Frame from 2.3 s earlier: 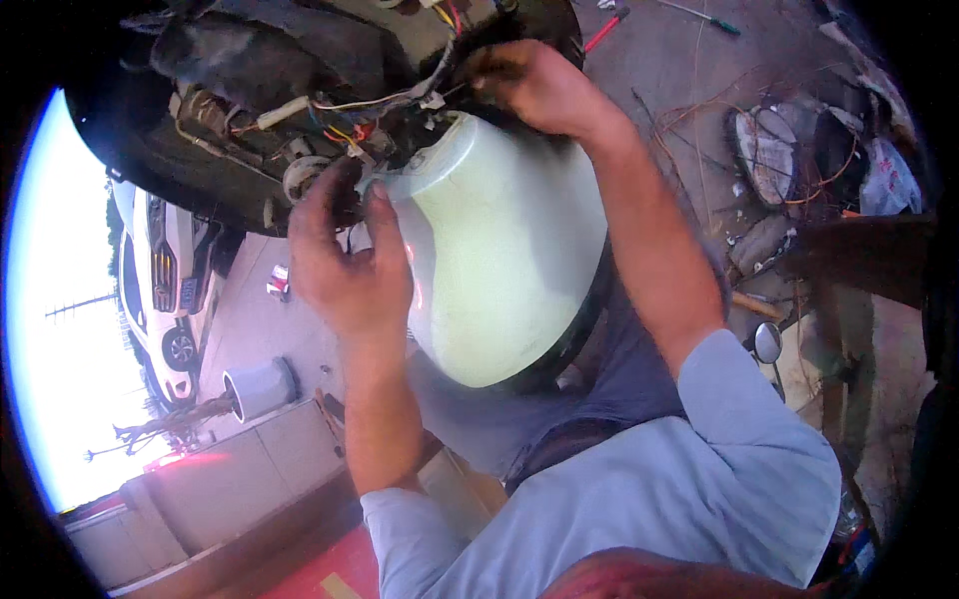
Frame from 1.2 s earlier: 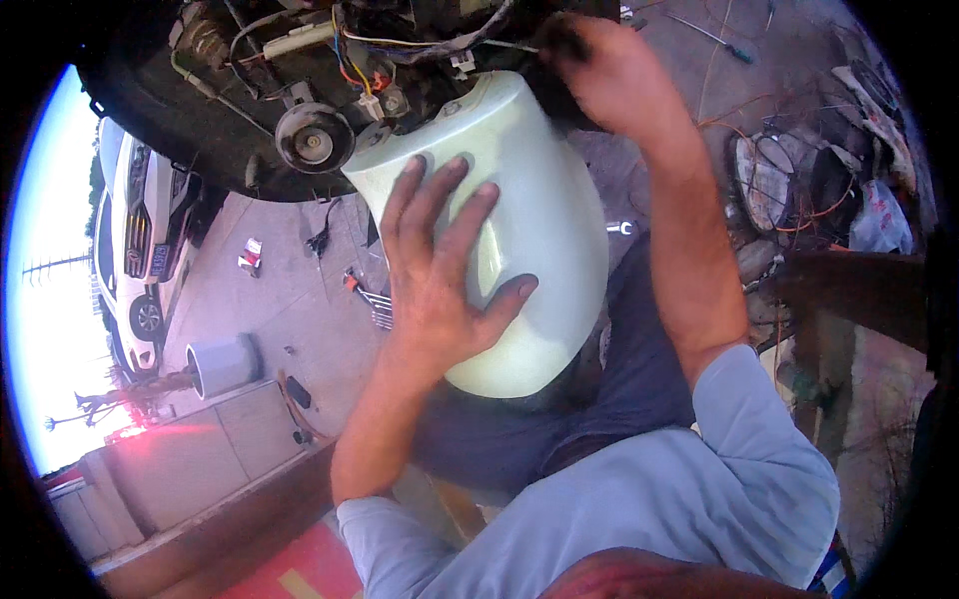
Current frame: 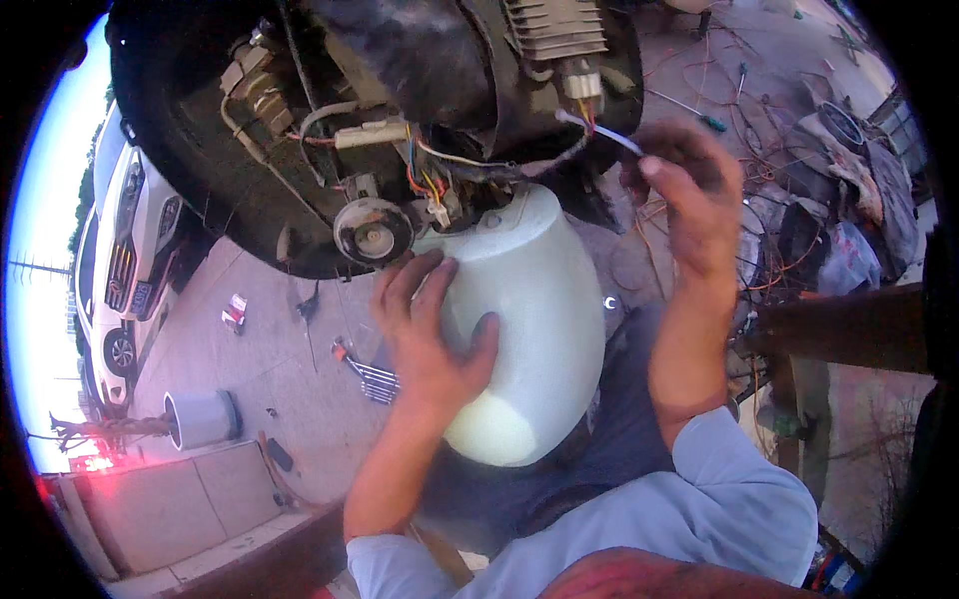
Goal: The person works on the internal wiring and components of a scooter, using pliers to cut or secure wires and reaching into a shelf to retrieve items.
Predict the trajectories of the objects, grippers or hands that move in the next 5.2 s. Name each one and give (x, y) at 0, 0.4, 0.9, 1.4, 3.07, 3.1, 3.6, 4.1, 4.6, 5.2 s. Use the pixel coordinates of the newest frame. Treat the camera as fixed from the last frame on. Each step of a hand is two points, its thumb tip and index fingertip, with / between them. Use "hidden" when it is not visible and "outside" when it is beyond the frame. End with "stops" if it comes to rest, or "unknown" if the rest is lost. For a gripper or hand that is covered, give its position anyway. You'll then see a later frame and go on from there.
white plastic zip tie: (626, 144) (695, 144) (669, 207) (690, 164) (548, 153) (549, 154) hidden hidden hidden hidden
left hand: (486, 317)/(447, 263) (435, 308)/(363, 274) (479, 350)/(412, 283) (607, 388)/(578, 308) (529, 410)/(525, 391) (522, 406)/(516, 389) (443, 312)/(413, 288) (438, 274)/(408, 260) (456, 247)/(433, 243) (432, 237)/(404, 231)
right hand: (646, 166)/(638, 132) (720, 153)/(736, 135) (734, 176)/(748, 151) (690, 173)/(728, 149) (580, 156)/(573, 140) (575, 154)/(569, 138) (519, 174)/(503, 151) (504, 185)/(484, 165) (508, 194)/(487, 157) (521, 180)/(475, 154)

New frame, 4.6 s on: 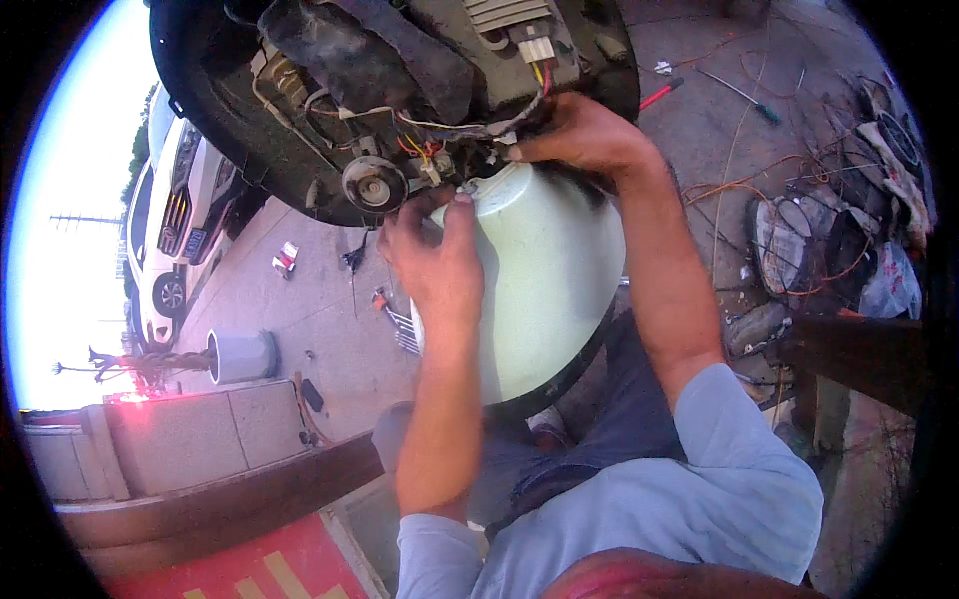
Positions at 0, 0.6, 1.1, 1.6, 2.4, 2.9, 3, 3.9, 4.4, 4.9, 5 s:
white plastic zip tie: hidden hidden hidden (464, 162) (498, 148) (497, 163) (516, 165) (485, 167) (478, 174) (494, 180) (494, 192)
left hand: (458, 203)/(443, 199) (442, 193)/(421, 187) (444, 182)/(432, 189) (450, 173)/(437, 184) (462, 164)/(442, 167) (474, 178)/(460, 163) (469, 178)/(456, 163) (467, 177)/(449, 161) (468, 181)/(453, 165) (474, 189)/(459, 187) (479, 188)/(464, 184)
right hand: (513, 157)/(500, 123) (529, 145)/(486, 119) (503, 147)/(482, 126) (536, 126)/(533, 112) (521, 145)/(519, 130) (506, 181)/(504, 141) (523, 188)/(515, 144) (513, 170)/(511, 141) (503, 174)/(503, 148) (500, 195)/(489, 156) (499, 197)/(487, 162)

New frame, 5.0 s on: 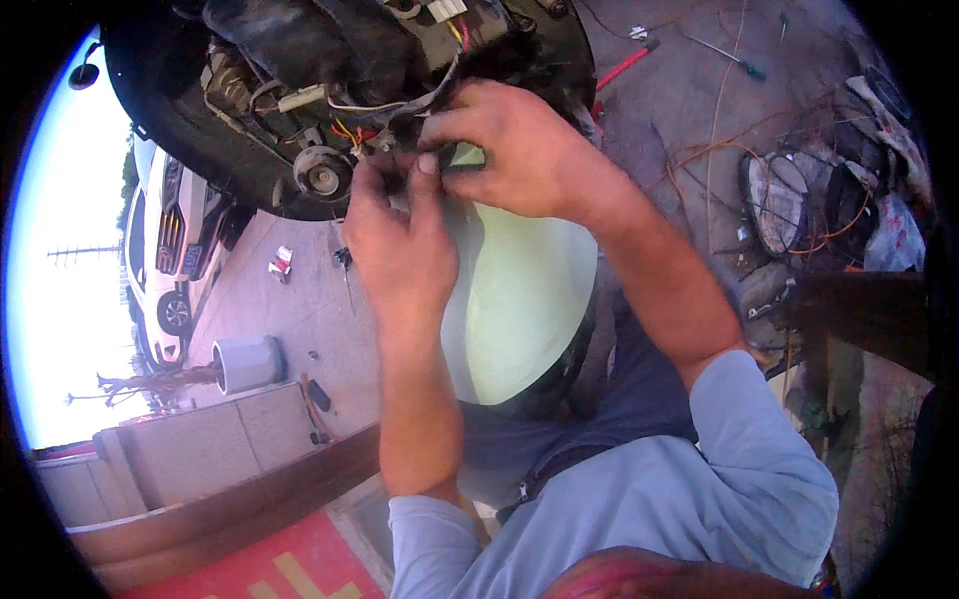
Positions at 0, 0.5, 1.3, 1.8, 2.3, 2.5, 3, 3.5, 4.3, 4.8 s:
white plastic zip tie: (445, 165) (452, 114) (467, 120) (469, 116) (468, 111) (471, 111) (465, 128) (484, 112) (484, 104) (485, 98)
left hand: (427, 162)/(414, 161) (421, 182)/(390, 160) (490, 185)/(430, 119) (484, 181)/(423, 122) (485, 188)/(432, 116) (487, 188)/(434, 113) (493, 191)/(447, 134) (493, 195)/(451, 125) (500, 198)/(459, 132) (501, 196)/(461, 126)
right hand: (452, 170)/(436, 136) (478, 118)/(483, 96) (497, 110)/(502, 101) (494, 96)/(497, 95) (486, 87)/(492, 81) (492, 89)/(497, 83) (481, 119)/(489, 80) (500, 94)/(511, 87) (502, 78)/(498, 70) (504, 80)/(500, 74)

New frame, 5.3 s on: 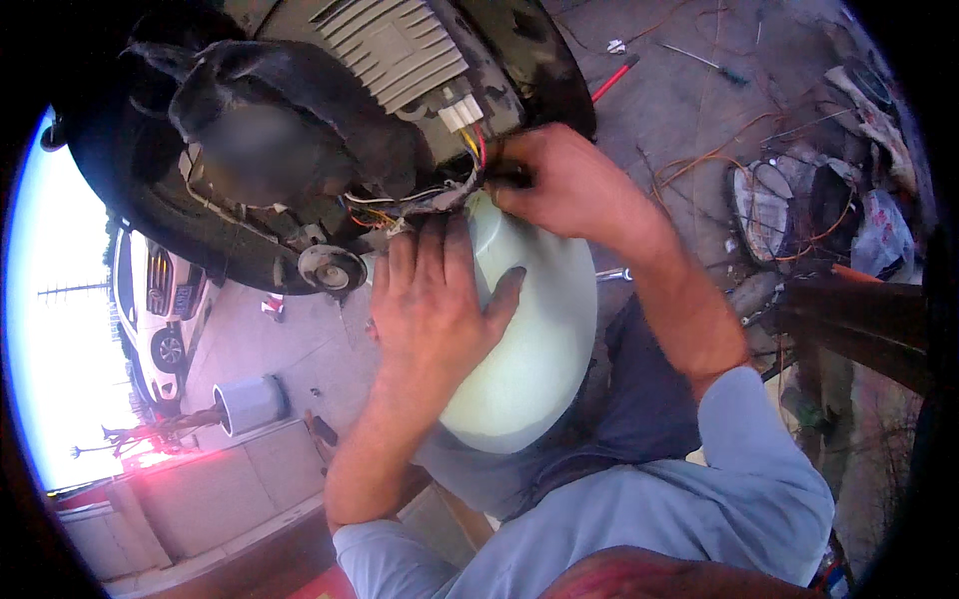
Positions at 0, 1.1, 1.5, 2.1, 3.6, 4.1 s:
white plastic zip tie: (487, 183) (494, 192) (489, 189) (481, 185) hidden (466, 196)
left hand: (509, 274)/(461, 216) (511, 283)/(463, 233) (511, 289)/(464, 232) (511, 274)/(460, 212) (515, 251)/(458, 219) (504, 262)/(463, 214)
right hand: (502, 195)/(499, 170) (516, 196)/(491, 179) (518, 178)/(490, 173) (493, 181)/(500, 168) (515, 110)/(522, 128) (539, 115)/(539, 147)

